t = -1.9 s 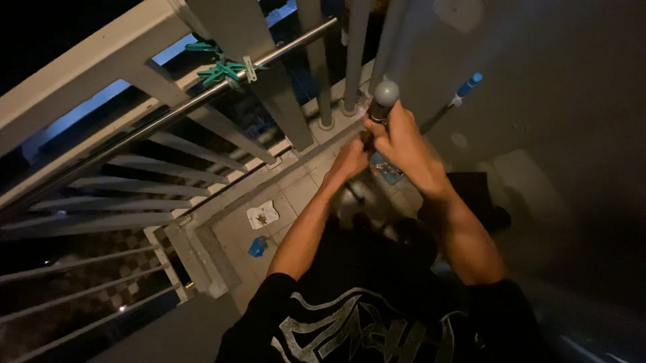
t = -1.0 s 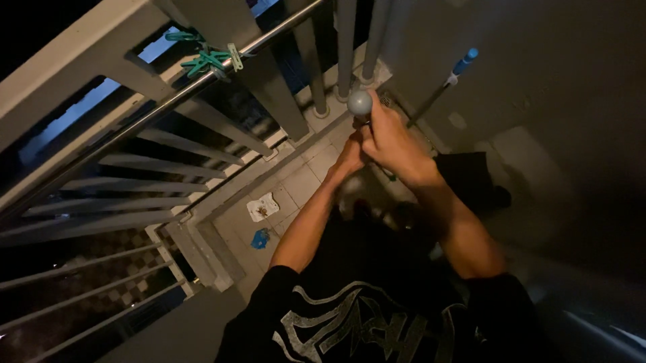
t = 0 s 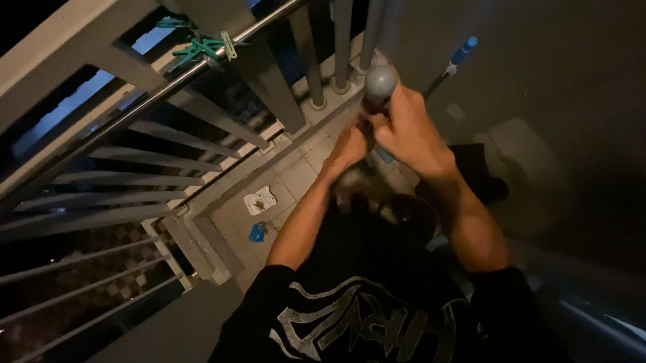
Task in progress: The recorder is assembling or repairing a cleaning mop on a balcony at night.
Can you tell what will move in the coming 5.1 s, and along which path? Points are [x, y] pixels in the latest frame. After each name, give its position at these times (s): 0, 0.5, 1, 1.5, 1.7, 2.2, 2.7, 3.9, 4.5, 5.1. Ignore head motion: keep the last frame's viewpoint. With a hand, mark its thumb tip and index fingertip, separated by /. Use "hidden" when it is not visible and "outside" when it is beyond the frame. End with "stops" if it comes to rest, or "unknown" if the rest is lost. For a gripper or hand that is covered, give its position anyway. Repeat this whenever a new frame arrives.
green broom with grey-capped handle: [369, 121] [356, 117] [359, 120] [374, 117] [381, 118] [389, 123] stops
left hand: [376, 124]/[375, 113] [354, 134]/[352, 114] [360, 133]/[359, 120] [377, 126]/[378, 114] [389, 123]/[390, 113] [397, 131]/[400, 114] [394, 130]/[396, 116] [388, 127]/[391, 110] [396, 127]/[402, 109] [401, 125]/[405, 111]
right hand: [376, 113]/[372, 88] [355, 98]/[366, 84] [360, 99]/[368, 87] [376, 92]/[389, 83] [385, 94]/[399, 88] [401, 104]/[406, 86] [402, 105]/[403, 91] [399, 97]/[405, 82] [405, 105]/[403, 94] [411, 110]/[405, 90]

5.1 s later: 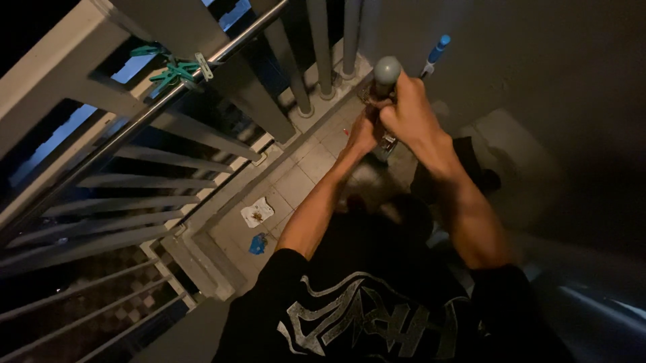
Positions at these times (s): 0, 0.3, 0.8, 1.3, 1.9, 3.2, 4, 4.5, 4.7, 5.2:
green broom with grey-capped handle: [373, 113] [375, 113] [373, 114] [368, 105] [368, 118] [389, 116] [385, 113] [382, 114] [377, 110] [360, 110]
left hand: [386, 117]/[389, 104] [390, 118]/[388, 101] [382, 118]/[378, 104] [368, 119]/[373, 89] [366, 121]/[373, 112] [394, 121]/[390, 115] [395, 119]/[394, 106] [378, 125]/[378, 97] [373, 124]/[371, 98] [360, 125]/[352, 118]
right hand: [388, 99]/[380, 80] [391, 100]/[384, 82] [386, 98]/[379, 82] [370, 86]/[390, 73] [372, 102]/[396, 91] [397, 94]/[413, 71] [401, 107]/[402, 72] [390, 91]/[396, 67] [379, 74]/[393, 63] [367, 79]/[379, 76]

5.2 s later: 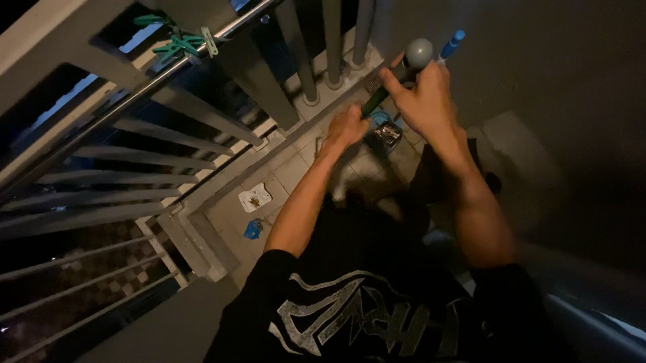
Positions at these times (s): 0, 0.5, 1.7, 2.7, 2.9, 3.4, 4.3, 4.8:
green broom with grey-capped handle: [371, 104] [384, 105] [390, 107] [363, 108] [356, 111] [364, 110] [379, 109] [381, 114]
left hand: [369, 120]/[361, 111] [379, 122]/[375, 120] [400, 114]/[402, 103] [356, 123]/[352, 120] [352, 125]/[346, 122] [360, 123]/[354, 126] [388, 116]/[379, 109] [396, 119]/[394, 110]
right hand: [383, 72]/[396, 70] [394, 72]/[406, 72] [399, 86]/[405, 63] [366, 76]/[377, 72] [361, 82]/[371, 76] [368, 83]/[377, 79] [386, 84]/[394, 80] [385, 100]/[388, 83]

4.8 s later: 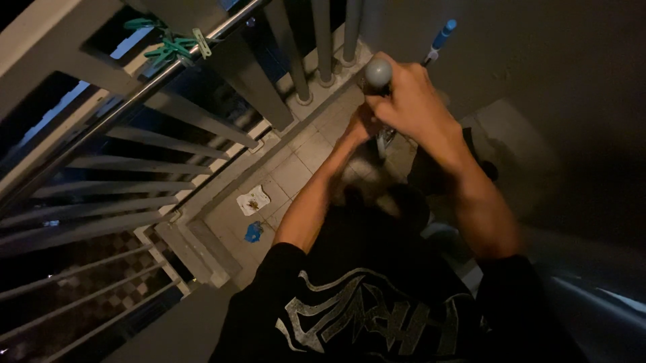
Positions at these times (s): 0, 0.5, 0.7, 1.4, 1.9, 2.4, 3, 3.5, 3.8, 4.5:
green broom with grey-capped handle: [371, 110] [372, 111] [374, 106] [360, 104] [372, 106] [371, 108] [367, 107] [365, 112] [357, 114] [344, 116]
left hand: [388, 114]/[385, 106] [381, 115]/[379, 103] [372, 117]/[365, 106] [367, 116]/[356, 106] [371, 115]/[372, 96] [376, 110]/[377, 103] [378, 111]/[374, 96] [369, 113]/[365, 99] [365, 117]/[359, 107] [346, 130]/[341, 118]
right hand: [372, 96]/[375, 78] [376, 77]/[384, 64] [370, 63]/[387, 44] [364, 81]/[370, 74] [374, 83]/[379, 79] [382, 94]/[384, 88] [380, 98]/[382, 89] [368, 99]/[374, 95] [352, 94]/[360, 87] [348, 105]/[352, 97]

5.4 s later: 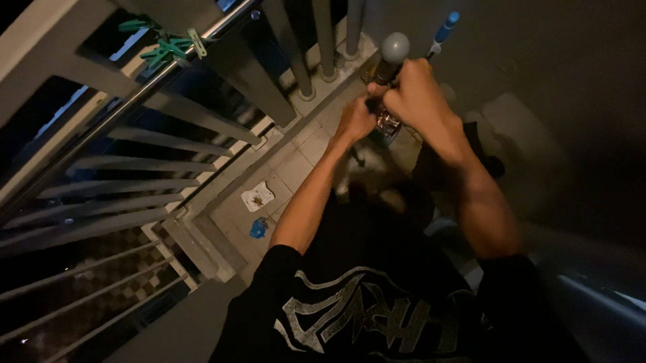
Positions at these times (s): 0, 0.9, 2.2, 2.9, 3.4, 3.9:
left hand: [377, 109]/[375, 96] [386, 104]/[388, 90] [368, 115]/[359, 113] [374, 111]/[377, 98] stops
right hand: [373, 86]/[380, 87] [393, 93]/[398, 88] [369, 83]/[372, 75] [376, 84]/[383, 84] [386, 93]/[388, 89] [381, 98]/[390, 92]

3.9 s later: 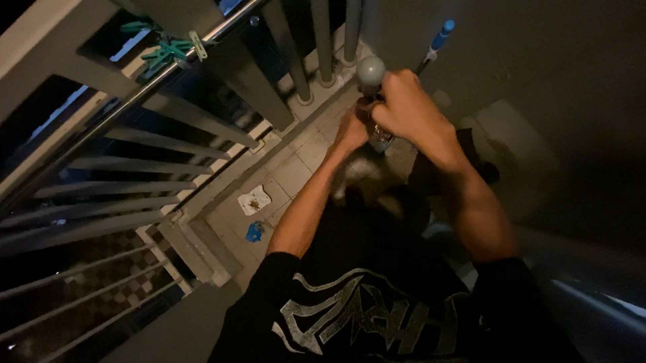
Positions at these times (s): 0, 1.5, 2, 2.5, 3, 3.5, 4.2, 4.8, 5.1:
green broom with grey-capped handle: [363, 110] [371, 103] [380, 100] [374, 103] [349, 117] [290, 117] [232, 101] [227, 86] [214, 68]
left hand: [376, 115]/[376, 102] [371, 116]/[368, 111] [378, 113]/[382, 96] [385, 109]/[377, 101] [362, 115]/[366, 104] [306, 119]/[306, 103] [248, 105]/[246, 97] [251, 97]/[243, 89] [241, 87]/[233, 82]
right hand: [378, 103]/[386, 97] [375, 86]/[378, 78] [380, 81]/[390, 82] [372, 85]/[388, 89] [338, 99]/[359, 97] [268, 98]/[273, 69] [209, 86]/[199, 52] [199, 69]/[196, 51] [190, 53]/[188, 37]

